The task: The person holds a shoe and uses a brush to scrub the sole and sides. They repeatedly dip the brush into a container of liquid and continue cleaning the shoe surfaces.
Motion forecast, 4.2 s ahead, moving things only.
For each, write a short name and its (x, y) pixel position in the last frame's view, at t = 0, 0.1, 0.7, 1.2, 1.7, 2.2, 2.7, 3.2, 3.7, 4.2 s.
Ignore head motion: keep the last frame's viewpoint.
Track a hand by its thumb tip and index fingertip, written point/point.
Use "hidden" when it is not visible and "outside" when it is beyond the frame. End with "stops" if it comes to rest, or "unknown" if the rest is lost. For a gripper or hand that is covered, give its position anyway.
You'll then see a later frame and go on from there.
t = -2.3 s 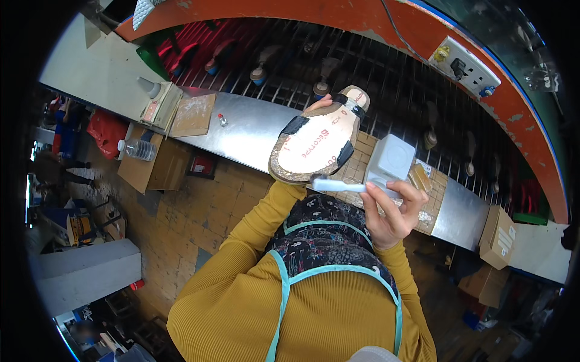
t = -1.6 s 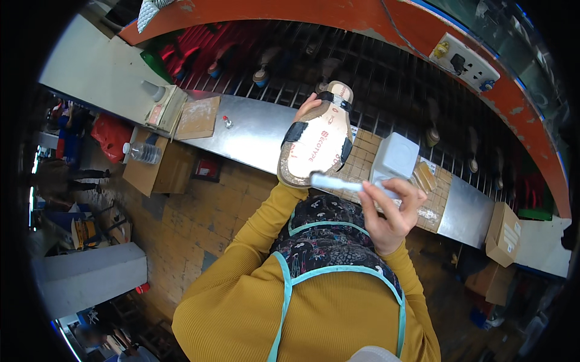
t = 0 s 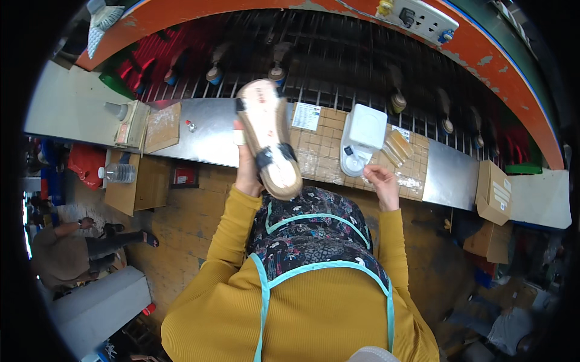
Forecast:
light blue toothbrush: (361, 162) (362, 144) (329, 122) (320, 100) (333, 113) (331, 103) (330, 115) (326, 128) (330, 98) (320, 139)
green sandal with black straps: (268, 138) (284, 137) (301, 133) (294, 130) (296, 127) (300, 131) (291, 129) (288, 117) (290, 116) (271, 110)
left hand: (228, 128)/(262, 116) (247, 119)/(286, 113) (285, 127)/(298, 123) (284, 127)/(288, 121) (273, 104)/(301, 111) (281, 108)/(306, 111) (268, 96)/(300, 105) (259, 87)/(290, 88) (258, 86)/(292, 88) (240, 91)/(268, 84)
right hand: (365, 169)/(364, 167) (365, 153)/(368, 146) (338, 133)/(342, 123) (332, 112)/(338, 101) (340, 116)/(342, 107) (342, 115)/(348, 106) (336, 123)/(341, 111) (332, 134)/(336, 124) (337, 107)/(342, 96) (326, 147)/(330, 136)

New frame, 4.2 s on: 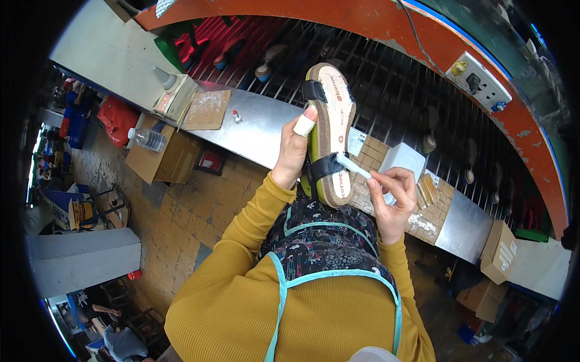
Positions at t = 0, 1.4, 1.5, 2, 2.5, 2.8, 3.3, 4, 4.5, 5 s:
light blue toothbrush: (363, 173) (380, 172) (381, 173) (388, 180) (369, 192) (353, 199) (361, 185) (363, 187) (362, 179) (377, 132)
green sandal with black straps: (329, 134) (330, 109) (329, 109) (334, 113) (344, 118) (339, 123) (340, 131) (345, 132) (338, 135) (330, 139)
left hand: (308, 107)/(330, 108) (321, 107)/(323, 95) (320, 107)/(323, 96) (307, 81)/(335, 83) (317, 79)/(347, 85) (308, 84)/(344, 88) (309, 93)/(348, 98) (321, 97)/(350, 103) (320, 104)/(344, 118) (309, 115)/(337, 126)
right hand: (367, 182)/(373, 173) (387, 184)/(392, 176) (387, 185)/(393, 177) (387, 189)/(399, 180) (372, 199)/(382, 187) (361, 202)/(369, 194) (363, 190)/(371, 181) (366, 195)/(373, 187) (367, 184)/(374, 176) (380, 140)/(387, 130)

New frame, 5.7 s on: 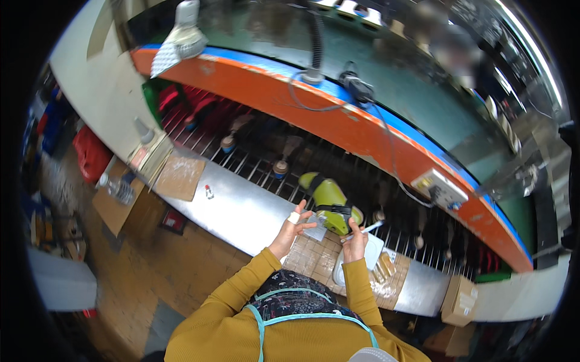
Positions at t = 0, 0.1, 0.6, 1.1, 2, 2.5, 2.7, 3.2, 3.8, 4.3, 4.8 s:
light blue toothbrush: (367, 229) (370, 221) (381, 214) (388, 209) (390, 254) (357, 284) (355, 279) (353, 286) (379, 266) (378, 239) (381, 241)
green sandal with black straps: (330, 202) (340, 198) (332, 173) stops
green sandal with black straps: (381, 207) (381, 207) (381, 207) (379, 206) (346, 263) (365, 300) (340, 294) (355, 299) (379, 298) (348, 298) (359, 294)
left hand: (295, 208)/(305, 201) (292, 208)/(300, 201) (261, 210)/(265, 202) (256, 211)/(258, 200) (321, 266)/(342, 249) (321, 310)/(284, 205) (313, 305)/(255, 211) (317, 279)/(281, 243) (355, 264)/(347, 251) (334, 261)/(336, 260) (337, 253)/(344, 252)
right hand: (350, 217)/(360, 224) (352, 207)/(365, 216) (336, 200)/(349, 192) (366, 221)/(378, 216) (361, 279)/(377, 262) (361, 288)/(362, 288) (358, 282)/(359, 282) (357, 289)/(354, 292) (381, 275)/(388, 269) (376, 248)/(386, 242) (385, 246)/(392, 239)

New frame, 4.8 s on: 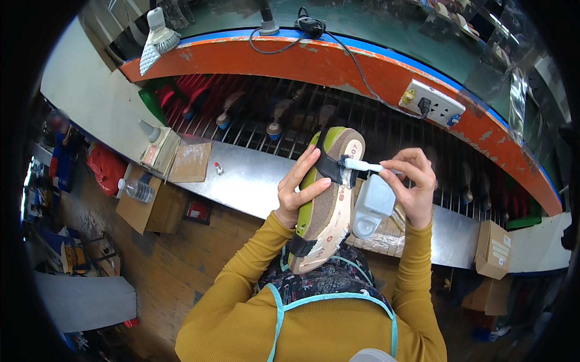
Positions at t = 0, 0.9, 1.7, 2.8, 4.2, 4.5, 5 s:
light blue toothbrush: (373, 167) (380, 172) (365, 205) (355, 209) (379, 172) (390, 165) (392, 173)
green sandal with black straps: (324, 199) (332, 202) (328, 195) (320, 191) (335, 196) (336, 204) (318, 205)
left hand: (330, 189)/(330, 180) (339, 194)/(334, 184) (336, 187)/(326, 176) (326, 181)/(319, 168) (337, 192)/(344, 179) (335, 197)/(338, 186) (328, 207)/(318, 171)
right hand: (379, 173)/(384, 163) (387, 181)/(395, 171) (372, 211)/(375, 204) (356, 214)/(362, 205) (338, 215)/(371, 167) (348, 190)/(378, 157) (374, 180)/(378, 182)

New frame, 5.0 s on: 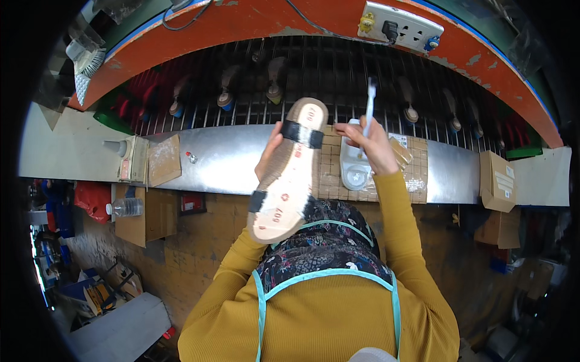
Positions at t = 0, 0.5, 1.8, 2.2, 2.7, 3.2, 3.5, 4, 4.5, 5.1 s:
light blue toothbrush: (369, 115) (370, 184) (355, 201) (350, 186) (356, 176) (355, 176) (355, 180) (348, 191) (339, 180) (351, 183)
green sandal with black straps: (288, 172) (267, 171) (308, 168) (299, 161) (299, 151) (298, 141) (302, 139) (299, 140) (294, 150) (303, 154)
left hand: (301, 171)/(278, 134) (298, 170)/(256, 137) (311, 157)/(305, 144) (304, 150)/(296, 138) (300, 139)/(290, 122) (297, 132)/(293, 113) (301, 128)/(287, 107) (303, 132)/(285, 111) (307, 147)/(289, 116) (314, 146)/(306, 112)
right hand: (349, 126)/(355, 127) (377, 191)/(378, 190) (359, 207)/(362, 197) (354, 193)/(359, 182) (358, 185)/(361, 177) (364, 185)/(367, 176) (358, 186)/(365, 173) (353, 193)/(359, 183) (345, 190)/(349, 180) (353, 194)/(361, 182)

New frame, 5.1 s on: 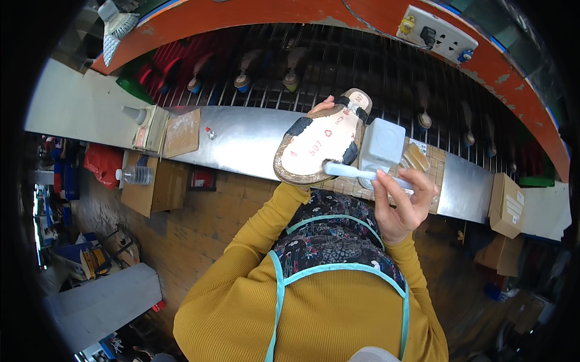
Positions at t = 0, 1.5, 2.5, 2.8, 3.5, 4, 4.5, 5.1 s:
light blue toothbrush: (366, 175) (382, 184) (380, 159) (372, 141) (377, 129) (369, 135) (375, 139) (375, 153)
green sandal with black straps: (322, 140) (272, 171) (347, 165) (339, 164) (329, 161) (332, 160) (333, 153) (338, 141)
left hand: (334, 133)/(331, 100) (238, 152)/(297, 127) (327, 158)/(345, 148) (326, 160)/(335, 151) (307, 126)/(336, 130) (316, 126)/(340, 136) (320, 114)/(343, 130) (317, 97)/(345, 106)
right hand: (365, 186)/(376, 174) (388, 189)/(389, 188) (389, 171)/(394, 162) (383, 155)/(389, 145) (382, 143)/(387, 134) (379, 147)/(384, 139) (380, 147)/(385, 137) (379, 158)/(385, 148)

